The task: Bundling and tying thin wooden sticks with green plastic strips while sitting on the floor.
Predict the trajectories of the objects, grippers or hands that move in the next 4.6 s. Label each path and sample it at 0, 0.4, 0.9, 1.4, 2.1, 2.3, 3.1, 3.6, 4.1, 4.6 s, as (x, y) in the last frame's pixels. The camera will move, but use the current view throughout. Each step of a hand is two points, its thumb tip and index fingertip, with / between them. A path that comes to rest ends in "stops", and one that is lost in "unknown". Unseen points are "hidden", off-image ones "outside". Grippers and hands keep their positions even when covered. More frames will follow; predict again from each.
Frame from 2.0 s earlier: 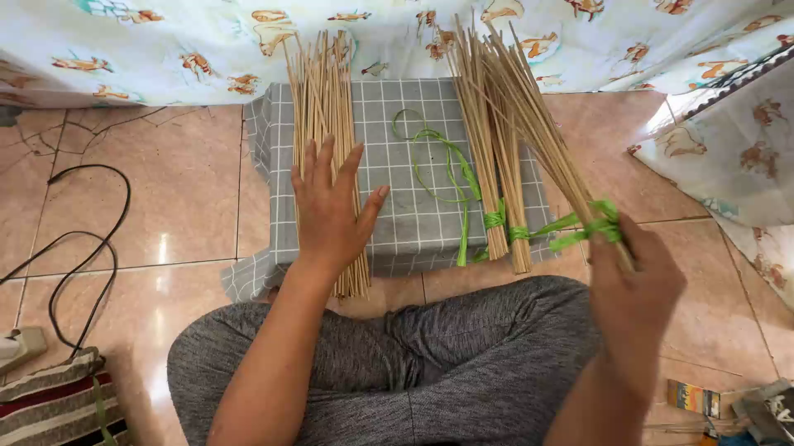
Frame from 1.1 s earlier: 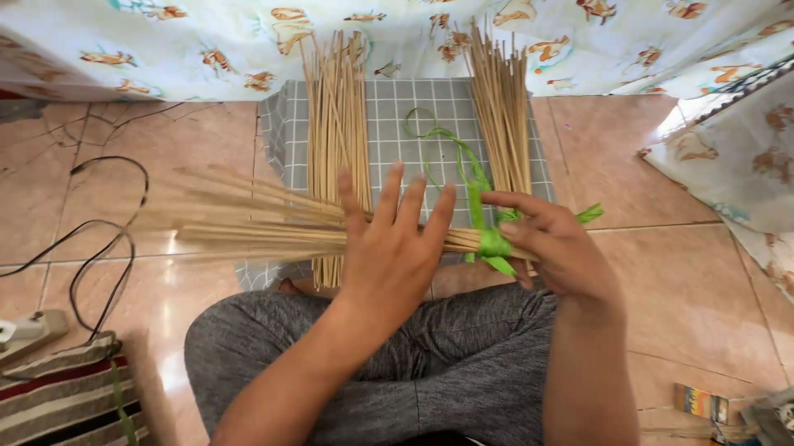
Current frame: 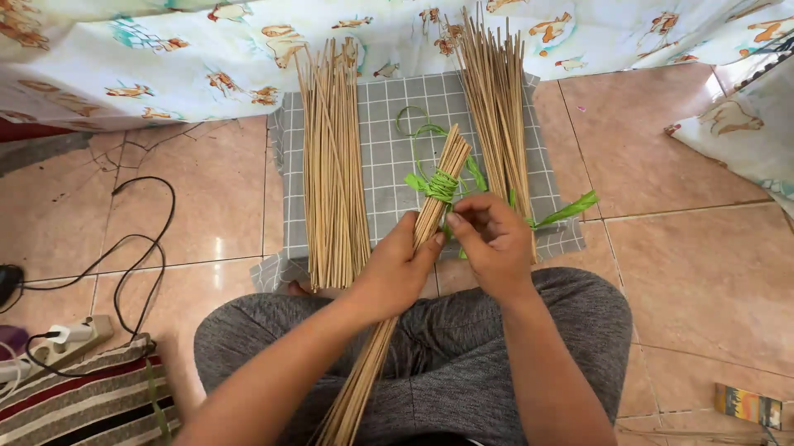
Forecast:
bundle of thin wooden sticks: (395, 297) (397, 299) (400, 297) (371, 292) (245, 297) (202, 276) (169, 293) (200, 275) (308, 159) (367, 182)
green plastic strip: (442, 187) (431, 190) (446, 192) (467, 201) (433, 228) (422, 231) (497, 223) (451, 280) stops
left hand: (447, 237)/(422, 216) (442, 240)/(432, 235) (444, 244)/(430, 226) (426, 256)/(422, 234) (357, 256)/(358, 242) (335, 242)/(346, 237) (286, 238)/(269, 232) (306, 256)/(315, 249) (410, 248)/(408, 235) (409, 231)/(401, 238)
right hand: (447, 214)/(451, 209) (451, 209)/(447, 206) (455, 208)/(451, 207) (466, 211)/(464, 221) (646, 189)/(585, 139) (626, 211)/(590, 154) (477, 113)/(499, 90) (465, 206)/(467, 173) (406, 276)/(402, 262) (392, 280)/(384, 269)

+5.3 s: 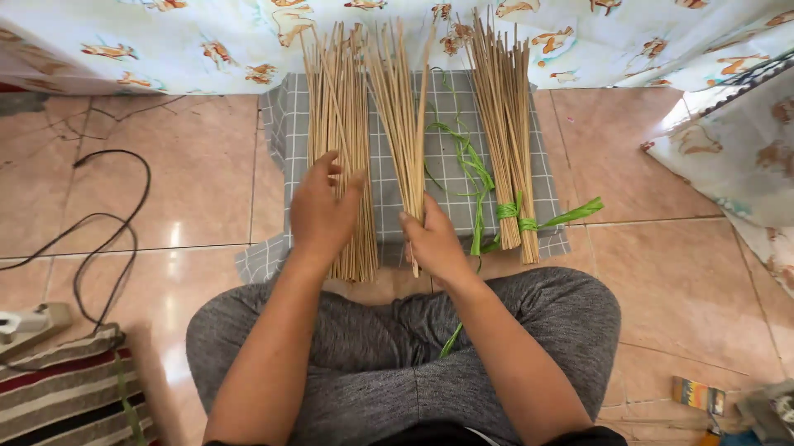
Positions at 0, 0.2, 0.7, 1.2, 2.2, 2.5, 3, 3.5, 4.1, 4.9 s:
bundle of thin wooden sticks: (404, 142) (390, 144) (369, 145) hidden hidden hidden hidden hidden hidden hidden
bundle of thin wooden sticks: (521, 146) (521, 146) (521, 146) (521, 146) (532, 142) (379, 184) (343, 235) (321, 320) (389, 318) (365, 317)
green plastic strip: (530, 224) (530, 224) (530, 224) (530, 224) (573, 249) (503, 268) (470, 201) (420, 210) (424, 215) (407, 210)
left hand: (359, 171)/(333, 155) (358, 185)/(337, 162) (360, 188)/(345, 163) (374, 187)/(346, 159) (417, 202)/(390, 145) (482, 259)/(493, 207) (419, 215)/(448, 161) (409, 241)/(391, 218) (416, 233)/(426, 225) (392, 229)/(411, 218)
right hand: (406, 216)/(404, 205) (383, 219)/(403, 188) (375, 219)/(375, 189) (560, 170)/(558, 156) (566, 220)/(564, 177) (484, 233)/(454, 208) (537, 186)/(495, 189) (437, 223)/(448, 207) (441, 220)/(440, 219) (518, 197)/(491, 240)

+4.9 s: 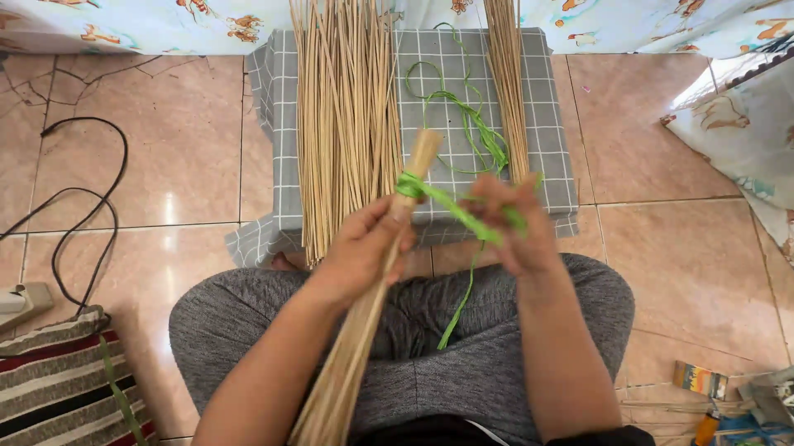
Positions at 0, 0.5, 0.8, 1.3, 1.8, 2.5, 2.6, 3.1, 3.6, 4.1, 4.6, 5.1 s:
bundle of thin wooden sticks: (366, 304) (380, 303) (352, 301) (147, 349) (161, 334) (166, 212) (183, 172) (327, 106) (293, 137) (311, 117) hidden hidden
green plastic strip: (413, 187) (427, 198) (447, 210) (435, 253) (498, 158) hidden hidden hidden hidden hidden hidden hidden
left hand: (397, 209)/(418, 197) (428, 225)/(432, 252) (436, 252)/(420, 243) (323, 305)/(301, 290) (314, 277)/(293, 272) (388, 261)/(386, 242) (391, 267)/(390, 236) (419, 226)/(362, 194) (334, 213)/(341, 196) (329, 190)/(291, 140) (361, 158)/(330, 116) (366, 160)/(351, 152)
right hand: (539, 177)/(506, 223) (640, 157)/(592, 164) (534, 287)/(553, 254) (437, 264)/(447, 266) (507, 168)/(525, 115) (409, 287)/(402, 231) (409, 276)/(400, 252) (409, 259)/(405, 252) (373, 337)/(359, 264) (409, 263)/(402, 214) (408, 255)/(404, 216) (384, 222)/(398, 173)

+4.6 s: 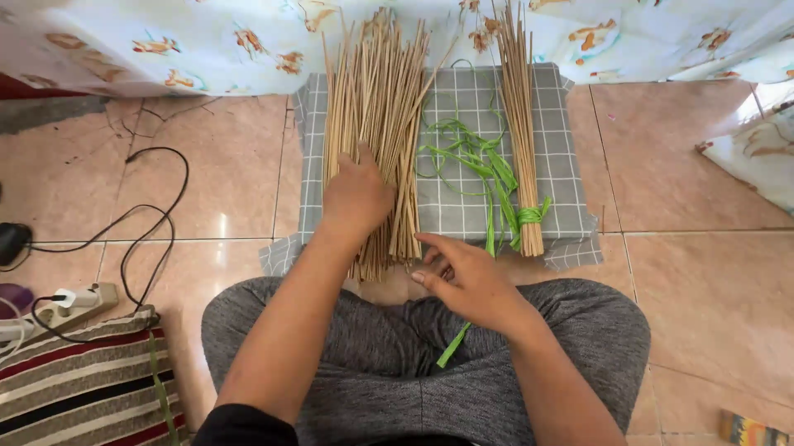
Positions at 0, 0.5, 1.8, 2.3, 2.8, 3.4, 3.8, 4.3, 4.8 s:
bundle of thin wooden sticks: (521, 134) (521, 134) (541, 136) (326, 206) (356, 316) (381, 306) (387, 307) (378, 307) (209, 340)
green plastic strip: (531, 214) (531, 214) (579, 220) (503, 275) (434, 212) (415, 215) (422, 217) (438, 212) (408, 252)
left hand: (384, 184)/(357, 148) (385, 186)/(373, 179) (427, 180)/(389, 125) (452, 248)/(477, 191) (430, 263)/(417, 207) (401, 244)/(398, 202) (418, 253)/(403, 208) (415, 234)/(426, 210) (388, 276)/(365, 206)
right hand: (420, 275)/(419, 238) (399, 243)/(413, 198) (589, 219)/(600, 168) (509, 249)/(472, 222) (462, 236)/(486, 187) (437, 227)/(440, 220) (439, 218)/(447, 203) (486, 213)/(487, 209) (639, 192)/(581, 160)

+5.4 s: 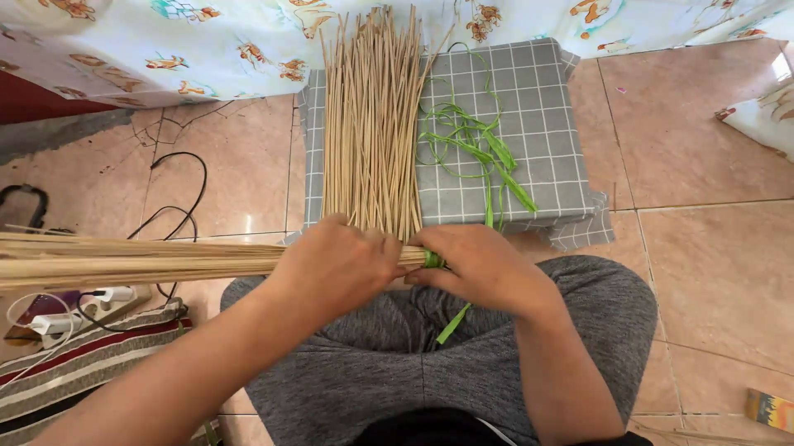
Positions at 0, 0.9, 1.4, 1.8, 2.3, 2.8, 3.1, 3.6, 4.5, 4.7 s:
bundle of thin wooden sticks: (230, 260) (212, 307) (238, 269) (247, 200) (241, 170) (310, 193) (335, 147) hidden hidden hidden
green plastic strip: (432, 259) (540, 166) (532, 170) (532, 170) (532, 170) (532, 170) (532, 170) (532, 170) hidden hidden
left hand: (380, 256)/(371, 248) (350, 280)/(323, 269) (401, 270)/(375, 261) (420, 271)/(404, 228) (371, 267)/(350, 238) (322, 265)/(315, 240) (339, 202)/(319, 156) (374, 170)/(356, 137) (402, 174)/(353, 136) (400, 164)/(352, 135)
right hand: (412, 279)/(414, 245) (559, 150)/(558, 129) (471, 279)/(486, 200) (432, 283)/(425, 240) (363, 299)/(360, 275) (404, 286)/(400, 226) (409, 284)/(400, 234) (412, 273)/(407, 225) (528, 190)/(534, 158) (578, 194)/(585, 164)

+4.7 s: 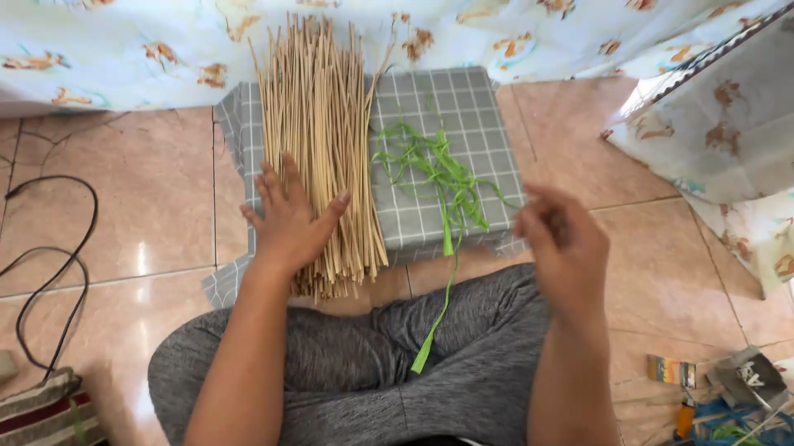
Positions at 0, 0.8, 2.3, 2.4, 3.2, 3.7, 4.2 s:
left hand: (346, 188)/(284, 156) (294, 213)/(247, 195) (296, 205)/(286, 202) (295, 206)/(284, 203) (323, 192)/(295, 191) (319, 181)/(314, 194) (324, 181)/(314, 188)
right hand: (524, 214)/(528, 186) (471, 296)/(450, 271) (444, 284)/(442, 260) stops

